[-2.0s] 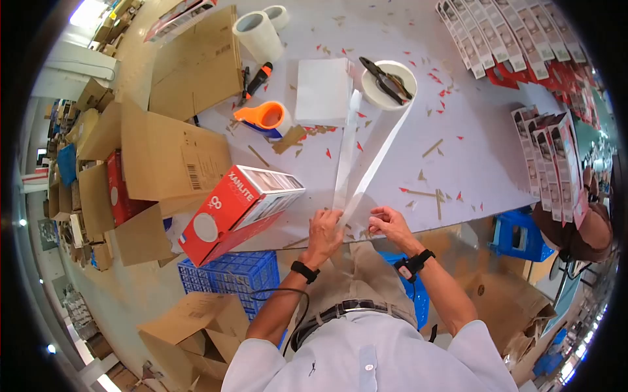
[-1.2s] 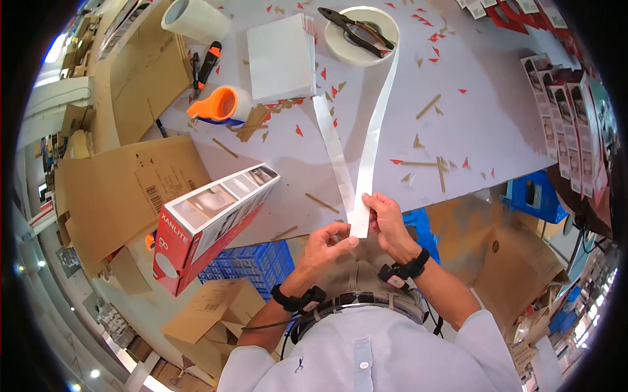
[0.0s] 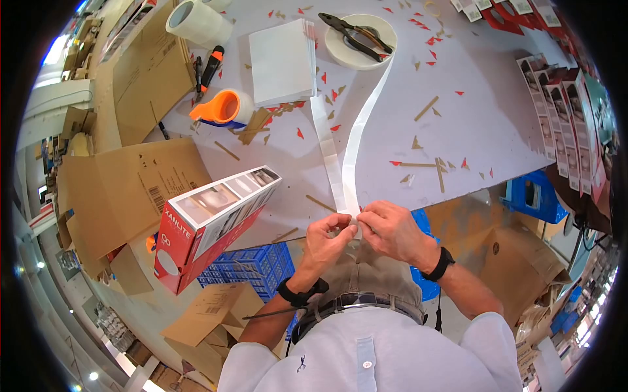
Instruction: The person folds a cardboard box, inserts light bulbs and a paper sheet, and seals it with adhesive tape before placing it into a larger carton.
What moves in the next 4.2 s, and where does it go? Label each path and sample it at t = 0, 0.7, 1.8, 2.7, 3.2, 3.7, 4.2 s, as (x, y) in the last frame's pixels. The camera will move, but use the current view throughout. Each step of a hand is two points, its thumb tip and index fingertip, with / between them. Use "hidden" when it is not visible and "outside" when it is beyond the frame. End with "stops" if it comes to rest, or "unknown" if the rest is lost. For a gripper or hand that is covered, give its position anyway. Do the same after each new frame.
white sticker backing strip: (352, 216) (353, 218) (349, 227) (348, 216) (367, 223) (348, 238) (328, 247)
left hand: (354, 229)/(352, 221) (353, 237)/(355, 229) (339, 230)/(344, 229) (329, 231)/(324, 212) (328, 231)/(325, 221) (332, 252)/(330, 233) (266, 305)/(265, 314)
right hand: (366, 228)/(363, 221) (366, 225)/(364, 224) (366, 190)/(366, 194) (369, 189)/(367, 193) (384, 184)/(383, 183) (350, 244)/(348, 241) (291, 291)/(288, 300)

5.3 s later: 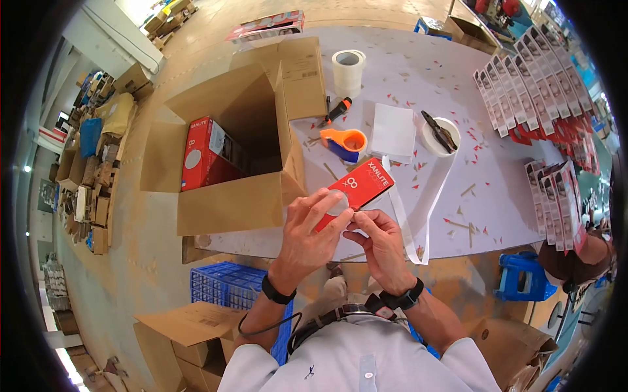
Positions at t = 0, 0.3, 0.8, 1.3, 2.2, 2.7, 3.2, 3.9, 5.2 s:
red Xanlite light bulb box: (357, 188) (357, 188) (362, 188) (360, 194) (437, 172) (242, 105) (203, 151) (223, 146) (223, 146)
red Xanlite light bulb box: (571, 206) (571, 206) (571, 206) (571, 206) (571, 206) (571, 206) (571, 206) (571, 206) (552, 240)
left hand: (338, 225)/(350, 212) (343, 226)/(348, 216) (351, 218)/(350, 188) (342, 226)/(341, 187) (167, 218)/(141, 202) (189, 186)/(190, 176) (193, 193)/(199, 189) (300, 253)/(299, 251) (550, 236)/(561, 224)
right hand: (360, 215)/(356, 217) (359, 214)/(356, 220) (375, 240)/(387, 224) (417, 181)/(428, 169) (528, 233)/(528, 212) (245, 72)/outside (192, 158)/(216, 117) (505, 207)/(504, 201) (593, 278)/(598, 267)

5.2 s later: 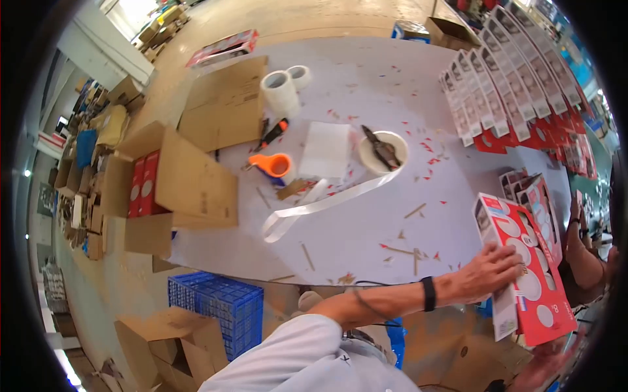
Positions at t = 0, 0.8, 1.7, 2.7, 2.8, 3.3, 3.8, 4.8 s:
red Xanlite light bulb box: (523, 269) (272, 264) (264, 255) (266, 252) (266, 252) (269, 262) (266, 252) (259, 265)
white paper sheet: (326, 150) (326, 150) (326, 147) (329, 153) (328, 149) (372, 205) (369, 253) (268, 260)
left hand: (500, 281)/(516, 269) (260, 287)/(248, 262) (247, 272)/(248, 257) (250, 276)/(248, 258) (250, 275)/(248, 258) (256, 293)/(250, 261) (255, 290)/(251, 267) (225, 260)/(222, 221)
right hand: (559, 342)/(573, 321) (342, 179)/(342, 166) (342, 173)/(338, 162) (340, 127)/(343, 118) (343, 123)/(345, 121) (397, 242)/(402, 234) (416, 272)/(415, 272) (352, 314)/(358, 303)

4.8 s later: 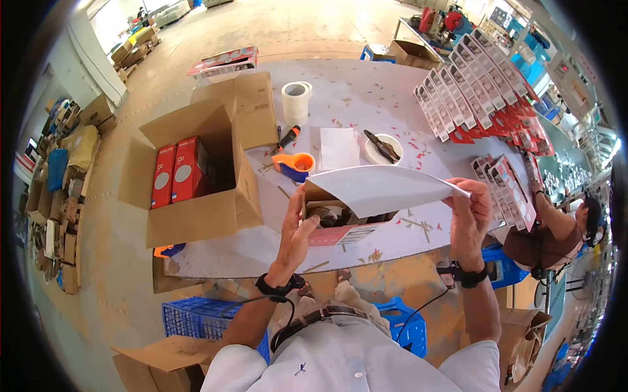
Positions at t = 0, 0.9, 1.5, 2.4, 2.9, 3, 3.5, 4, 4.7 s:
white paper sheet: (385, 188) (378, 205) (389, 206) (388, 210) (357, 216) (359, 211) (372, 209) (409, 158) (420, 167)
left hand: (315, 218)/(307, 183) (317, 220)/(308, 190) (321, 221)/(298, 191) (311, 221)/(301, 194) (311, 219)/(301, 192) (310, 220)/(299, 193) (309, 217)/(296, 192) (363, 238)/(368, 229) (386, 231)/(381, 225)
right hand: (458, 193)/(458, 185) (439, 187)/(425, 183) (448, 187)/(438, 184) (440, 181)/(428, 178) (414, 199)/(401, 197) (421, 191)/(409, 188) (422, 199)/(406, 193) (453, 166)/(444, 163) (456, 175)/(448, 170)

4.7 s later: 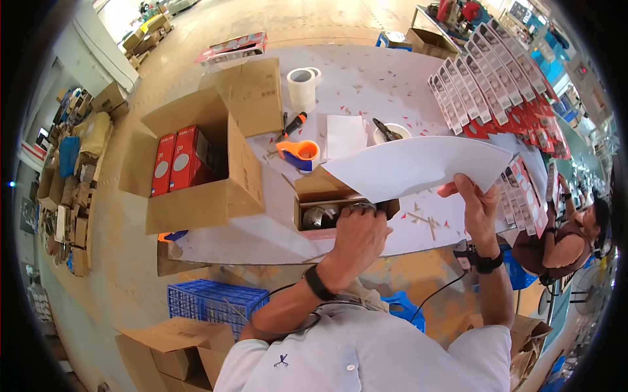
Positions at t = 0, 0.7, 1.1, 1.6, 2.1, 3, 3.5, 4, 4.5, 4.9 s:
red Xanlite light bulb box: (343, 211) (343, 209) (344, 206) (346, 205) (344, 207) (346, 206) (344, 202) (333, 185) (333, 183) (333, 178)
white paper sheet: (416, 166) (404, 169) (374, 192) (369, 204) (359, 224) hidden hidden hidden hidden hidden
left hand: (382, 229)/(377, 223) (363, 237)/(369, 219) (314, 235)/(318, 224) (319, 237)/(317, 230) (320, 239)/(289, 194) (320, 237)/(294, 194) (308, 207)/(297, 188) (292, 182)/(286, 176) stops
right hand: (459, 176)/(451, 169) (450, 168)/(442, 164) (429, 180)/(422, 178) (429, 192)/(418, 187) (403, 222)/(389, 211) (379, 237)/(374, 204) (387, 199)/(396, 175) (378, 162)/(378, 146) (373, 173)/(378, 172) (375, 180)/(373, 166)

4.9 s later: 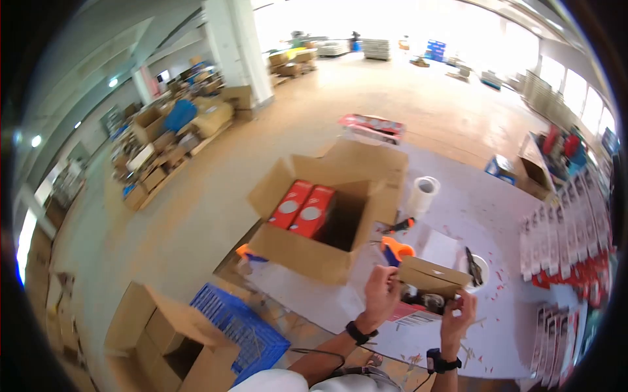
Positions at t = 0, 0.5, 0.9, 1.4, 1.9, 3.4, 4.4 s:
red Xanlite light bulb box: (428, 291) (425, 293) (420, 306) (421, 303) (422, 316) (409, 319) (406, 327)
left hand: (396, 277)/(396, 271) (397, 314)/(401, 290) (384, 311)/(400, 301) (387, 309)/(398, 293) (408, 312)/(405, 286) (392, 320)/(402, 294) (384, 339)/(396, 309)
right hand: (454, 304)/(459, 293) (440, 316)/(447, 297) (440, 329)/(444, 309) (439, 327)/(444, 311) (439, 338)/(449, 320) (423, 336)/(434, 307) (415, 350)/(424, 332)

